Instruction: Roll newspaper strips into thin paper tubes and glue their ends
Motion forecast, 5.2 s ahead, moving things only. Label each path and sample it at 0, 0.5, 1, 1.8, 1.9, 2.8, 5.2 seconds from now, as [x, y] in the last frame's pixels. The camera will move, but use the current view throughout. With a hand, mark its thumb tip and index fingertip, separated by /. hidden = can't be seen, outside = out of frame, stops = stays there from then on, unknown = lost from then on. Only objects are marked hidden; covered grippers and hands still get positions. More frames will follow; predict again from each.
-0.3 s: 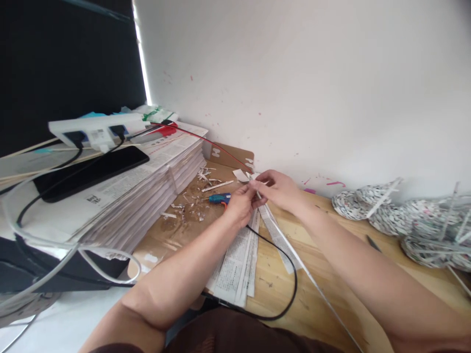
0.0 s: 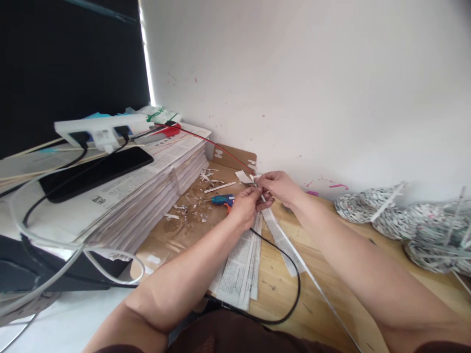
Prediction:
rolled paper tube: [303, 265] [305, 264] [302, 267] [306, 265] [306, 265] [302, 263] [287, 258]
left hand: [262, 188]/[264, 191] [255, 183]/[256, 185] [254, 182]/[258, 184] [254, 181]/[258, 182] [254, 181]/[258, 182] [258, 184]/[258, 184] [275, 198]/[276, 194]
right hand: [253, 179]/[258, 188] [257, 187]/[264, 194] [264, 200]/[268, 215] [265, 198]/[267, 213] [262, 201]/[264, 213] [262, 201]/[263, 213] unknown

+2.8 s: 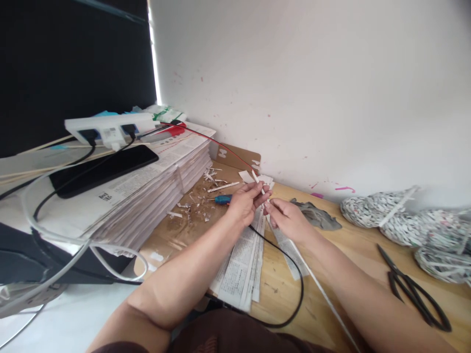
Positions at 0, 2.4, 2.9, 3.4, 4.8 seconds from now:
rolled paper tube: [306, 267] [292, 262] [293, 261] [294, 257] [297, 261]
blue hot glue gun: [224, 199] hidden [314, 173] [304, 188] [307, 190]
left hand: [262, 184]/[262, 184] [280, 200]/[280, 196] [271, 187]/[266, 185] stops

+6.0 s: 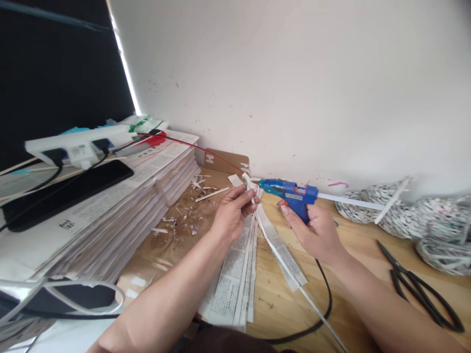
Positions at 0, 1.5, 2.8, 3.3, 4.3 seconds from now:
rolled paper tube: [288, 273] [279, 257] [313, 268] [313, 276] [358, 322]
blue hot glue gun: [294, 195] [212, 205] [219, 205] stops
left hand: [255, 192]/[249, 188] [247, 185]/[245, 181] [256, 192]/[253, 190] [259, 194]/[256, 192] [266, 201]/[262, 201]
right hand: [283, 210]/[281, 208] [226, 201]/[224, 214] [269, 209]/[274, 227] [270, 213]/[275, 233] [287, 240]/[286, 252]

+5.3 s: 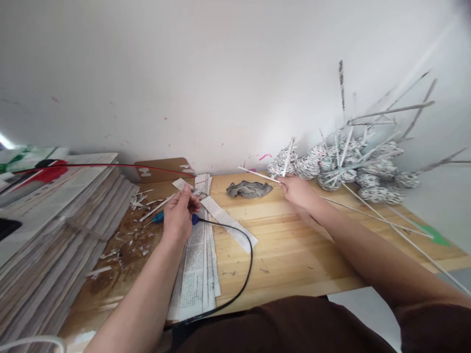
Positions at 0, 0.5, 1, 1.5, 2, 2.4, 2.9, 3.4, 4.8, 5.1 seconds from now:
rolled paper tube: [327, 200] [311, 196] stops
long newspaper strip: [230, 224] [227, 220] [231, 207] [237, 218] [241, 224] [241, 224] [242, 226] [240, 226] [262, 174] [244, 193]
grey cloth rag: [249, 189] [249, 189] [249, 189] [242, 190] [238, 190] [232, 210] [242, 179] [266, 189] stops
left hand: [190, 186]/[193, 199] [187, 187]/[195, 196] [213, 197]/[214, 205] [220, 202]/[219, 212] [223, 206]/[220, 192] [223, 207]/[220, 218] [221, 207]/[221, 211] [219, 208]/[222, 207] [237, 220]/[239, 218] [243, 237]/[250, 220]
right hand: [282, 182]/[276, 181] [226, 222]/[231, 212] [226, 199]/[229, 200] [240, 190]/[240, 187] [236, 186]/[239, 199] [226, 205]/[229, 208] [242, 177]/[244, 175] [233, 223]/[236, 217] [296, 137]/[293, 128] [264, 153]/[258, 141]

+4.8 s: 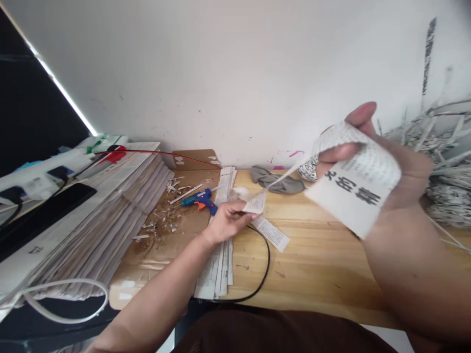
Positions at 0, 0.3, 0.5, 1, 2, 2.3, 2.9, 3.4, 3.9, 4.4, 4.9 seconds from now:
long newspaper strip: [291, 172] [267, 190] [247, 177] [265, 184] [240, 254] [230, 246] [224, 255] [233, 252] [235, 253] [243, 247] [242, 246]
grey cloth rag: [277, 181] [277, 181] [277, 181] [277, 181] [277, 181] [277, 181] [277, 181] [277, 181] [277, 181] [267, 178] [273, 187]
left hand: [256, 216]/[259, 215] [261, 236]/[271, 219] [232, 190]/[250, 190] [256, 245]/[273, 235] [244, 291]/[261, 288] [220, 316]/[231, 306] unknown
right hand: [341, 129]/[338, 117] [295, 148]/[290, 134] [281, 156]/[275, 150] [302, 144]/[295, 135] [241, 218]/[222, 224] [249, 199]/[243, 206] [254, 185]/[252, 186] [257, 182]/[256, 183] [248, 201]/[252, 204] [270, 184]/[272, 179] [272, 168]/[272, 183]

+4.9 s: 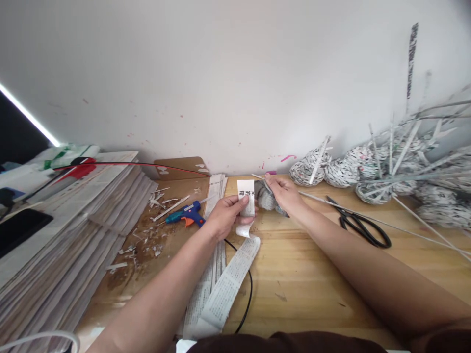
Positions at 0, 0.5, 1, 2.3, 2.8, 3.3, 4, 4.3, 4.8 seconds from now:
grey cloth rag: [266, 198] [259, 206] [266, 200] [273, 214] stops
left hand: [252, 197]/[254, 203] [251, 196]/[254, 200] [254, 201]/[258, 202] [256, 204]/[258, 202] [253, 198]/[257, 205] [254, 199]/[256, 206] [258, 207]/[257, 206] stops
right hand: [265, 177]/[266, 192] [258, 200]/[252, 203] [261, 184]/[257, 190] [254, 196]/[253, 205] [253, 198]/[254, 208] [251, 198]/[253, 208] [252, 194]/[254, 204] [251, 195]/[253, 204] [249, 195]/[250, 203]

